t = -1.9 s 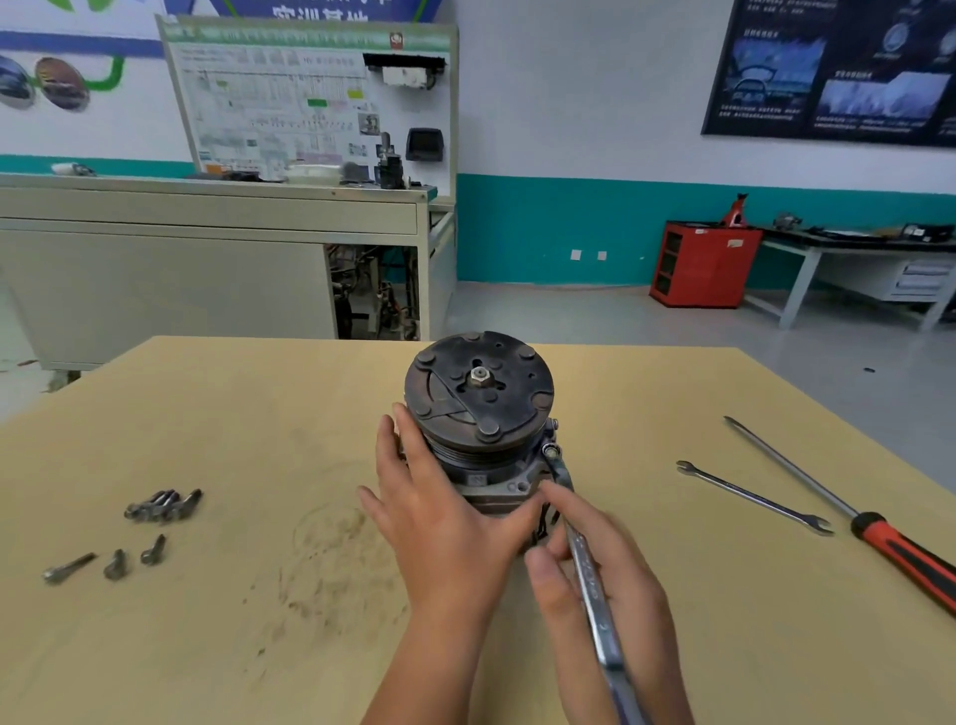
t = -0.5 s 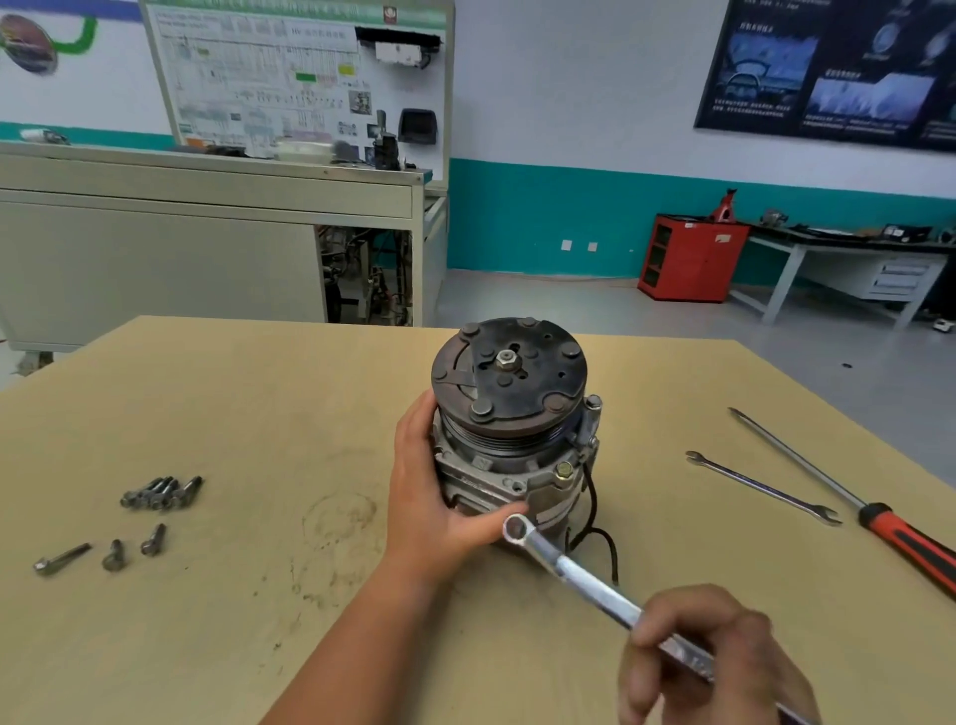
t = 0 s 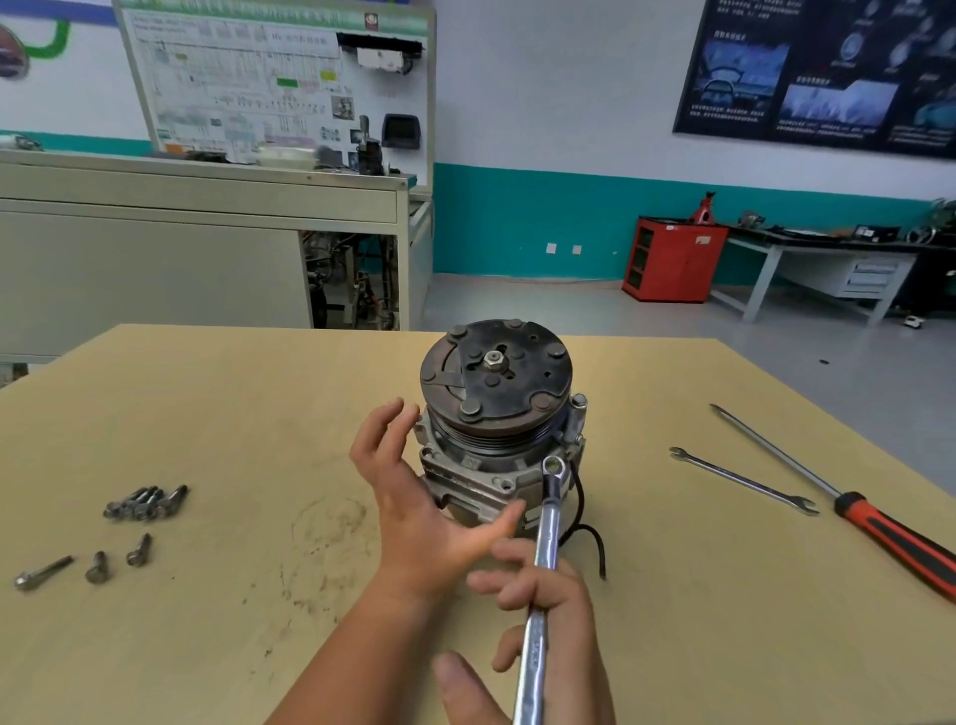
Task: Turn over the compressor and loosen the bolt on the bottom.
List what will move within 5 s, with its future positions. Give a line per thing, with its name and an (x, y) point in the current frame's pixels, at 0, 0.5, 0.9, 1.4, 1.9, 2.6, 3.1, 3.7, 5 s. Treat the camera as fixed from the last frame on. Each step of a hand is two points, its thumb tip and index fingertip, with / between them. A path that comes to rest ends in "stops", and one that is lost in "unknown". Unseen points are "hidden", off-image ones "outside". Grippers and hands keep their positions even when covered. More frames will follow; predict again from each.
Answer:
silver offset ring wrench: (536, 620) (614, 601) (679, 364) (579, 589) (615, 574) (668, 566) (715, 559) (715, 565) (679, 576)
left hand: (523, 480)/(426, 395) (540, 481)/(550, 446) (531, 480)/(536, 443) (539, 484)/(536, 433) (531, 481)/(548, 441) (527, 486)/(535, 430) (532, 487)/(547, 445) (528, 485)/(526, 436) (529, 482)/(533, 435)
right hand: (411, 696)/(467, 595) (545, 637)/(523, 579) (695, 325)/(684, 368) (510, 582)/(526, 600) (519, 585)/(559, 582) unknown

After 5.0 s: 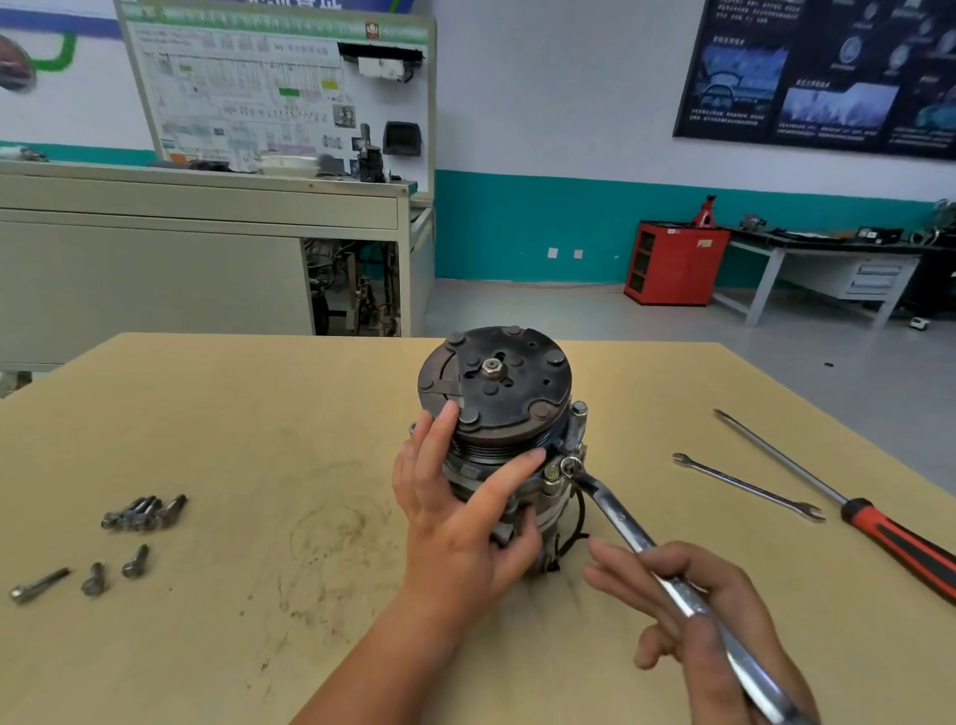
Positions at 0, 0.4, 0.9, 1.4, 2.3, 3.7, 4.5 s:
silver offset ring wrench: (680, 590) (644, 603) (641, 380) (681, 595) (759, 475) (711, 597) (734, 558)
right hand: (731, 632)/(655, 580) (578, 630)/(568, 558) (661, 346)/(622, 373) (704, 614)/(654, 594) (814, 440)/(741, 467) (681, 540)/(649, 526) (784, 525)/(709, 534)

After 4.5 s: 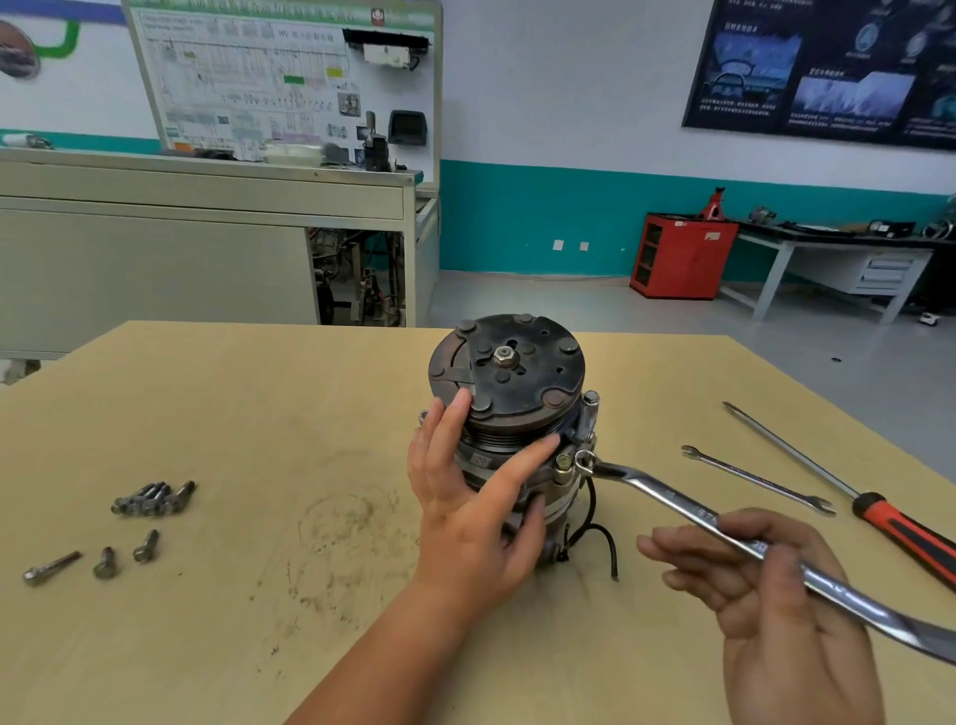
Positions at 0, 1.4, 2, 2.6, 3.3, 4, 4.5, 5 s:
silver offset ring wrench: (754, 549) (727, 585) (784, 505) (712, 408) (721, 592) (710, 369) (729, 588) (762, 560)
left hand: (535, 479)/(543, 428) (538, 479)/(552, 434) (537, 478)/(539, 429) (535, 477)/(564, 447) (537, 477)/(545, 426) (535, 477)/(551, 433) (537, 483)/(538, 438) (536, 482)/(541, 430)
right hand: (806, 515)/(728, 524) (633, 546)/(658, 536) (776, 495)/(761, 496) (665, 383)/(645, 420) (729, 588)/(608, 524) (716, 312)/(689, 373) (719, 567)/(642, 507) (734, 550)/(682, 516)

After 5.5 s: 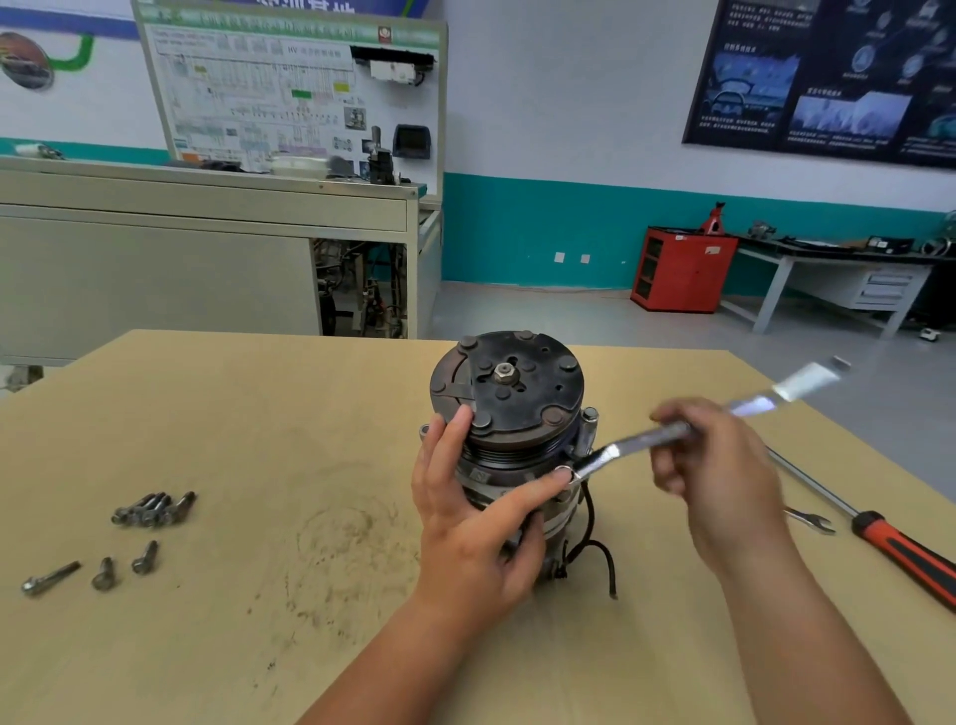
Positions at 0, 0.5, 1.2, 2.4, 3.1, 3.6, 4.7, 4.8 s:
silver offset ring wrench: (705, 423) (771, 533) (638, 383) (751, 448) (635, 393) (726, 619) (636, 607) (633, 603)
metal compressor with black pulley: (506, 448) (505, 449) (506, 451) (506, 448) (505, 450) (504, 451) (524, 456) (525, 456)
brass-colored hex bolt: (566, 478) (562, 480) (562, 480) (562, 480) (562, 480) (562, 480) (594, 474) (593, 474)
left hand: (536, 495)/(557, 460) (533, 497)/(541, 447) (527, 493)/(559, 451) (532, 496)/(541, 448) (528, 490)/(565, 459) (553, 510)/(541, 464) (536, 522)/(462, 434) (515, 510)/(457, 436)
right hand: (667, 416)/(636, 441) (771, 493)/(715, 508) (641, 336)/(617, 376) (770, 409)/(741, 439) (645, 382)/(620, 398) (743, 685)/(723, 662) (588, 490)/(583, 537) (586, 488)/(579, 534)

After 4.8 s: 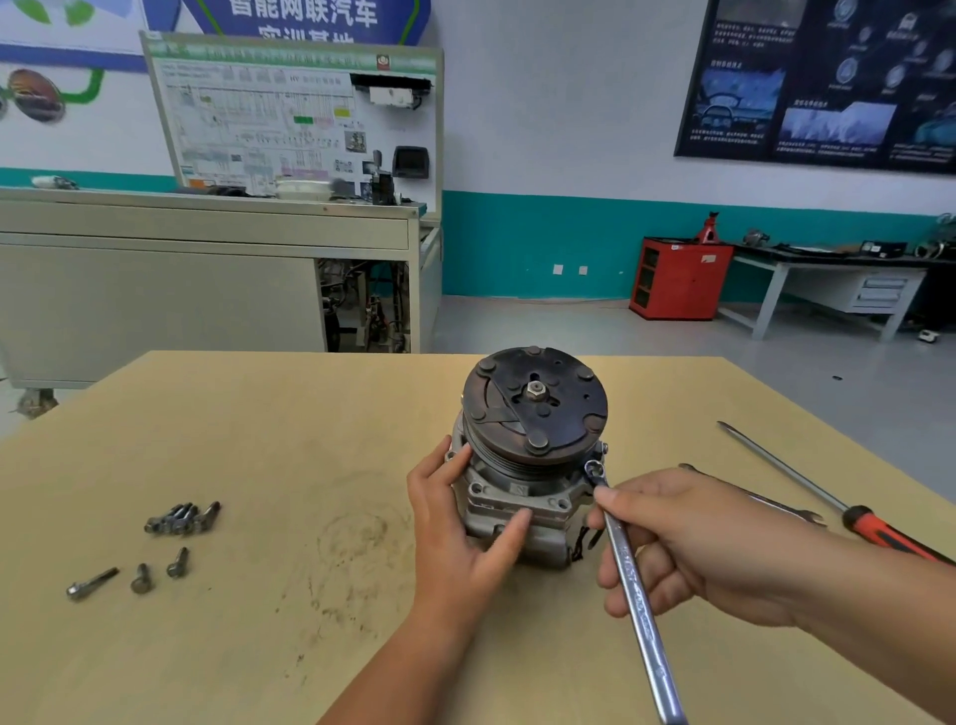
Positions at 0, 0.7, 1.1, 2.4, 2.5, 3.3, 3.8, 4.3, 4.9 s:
silver offset ring wrench: (632, 586) (741, 523) (668, 574) (685, 388) (708, 412) (723, 431) (661, 572) (688, 409) (669, 572)
left hand: (523, 507)/(467, 441) (493, 490)/(480, 458) (496, 490)/(487, 463) (498, 494)/(491, 460) (498, 495)/(491, 464) (497, 494)/(489, 463) (498, 497)/(487, 462) (513, 504)/(491, 466) (514, 502)/(491, 465)
right hand: (587, 484)/(582, 526) (638, 442)/(649, 474) (592, 483)/(599, 522) (609, 437)/(624, 442) (626, 436)/(632, 455) (615, 455)/(637, 472) (600, 475)/(617, 514) (615, 451)/(630, 456) (585, 475)/(614, 517)

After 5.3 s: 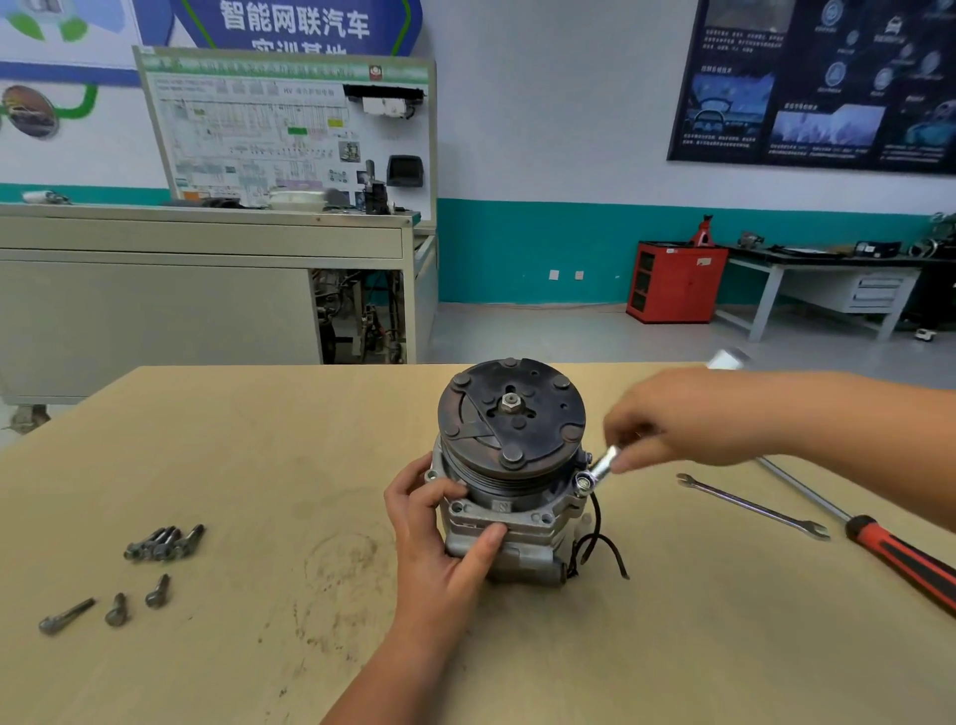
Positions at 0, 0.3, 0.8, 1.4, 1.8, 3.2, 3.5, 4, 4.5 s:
silver offset ring wrench: (662, 419) (722, 529) (695, 603) (652, 593) (756, 553) (653, 599) (640, 608) (713, 421) (608, 603)
right hand: (598, 468)/(621, 467) (632, 463)/(632, 483) (601, 510)/(608, 549) (596, 501)/(603, 536) (602, 488)/(631, 525) (619, 494)/(626, 535) (587, 500)/(590, 542) (626, 447)/(623, 467) (573, 508)/(571, 544)

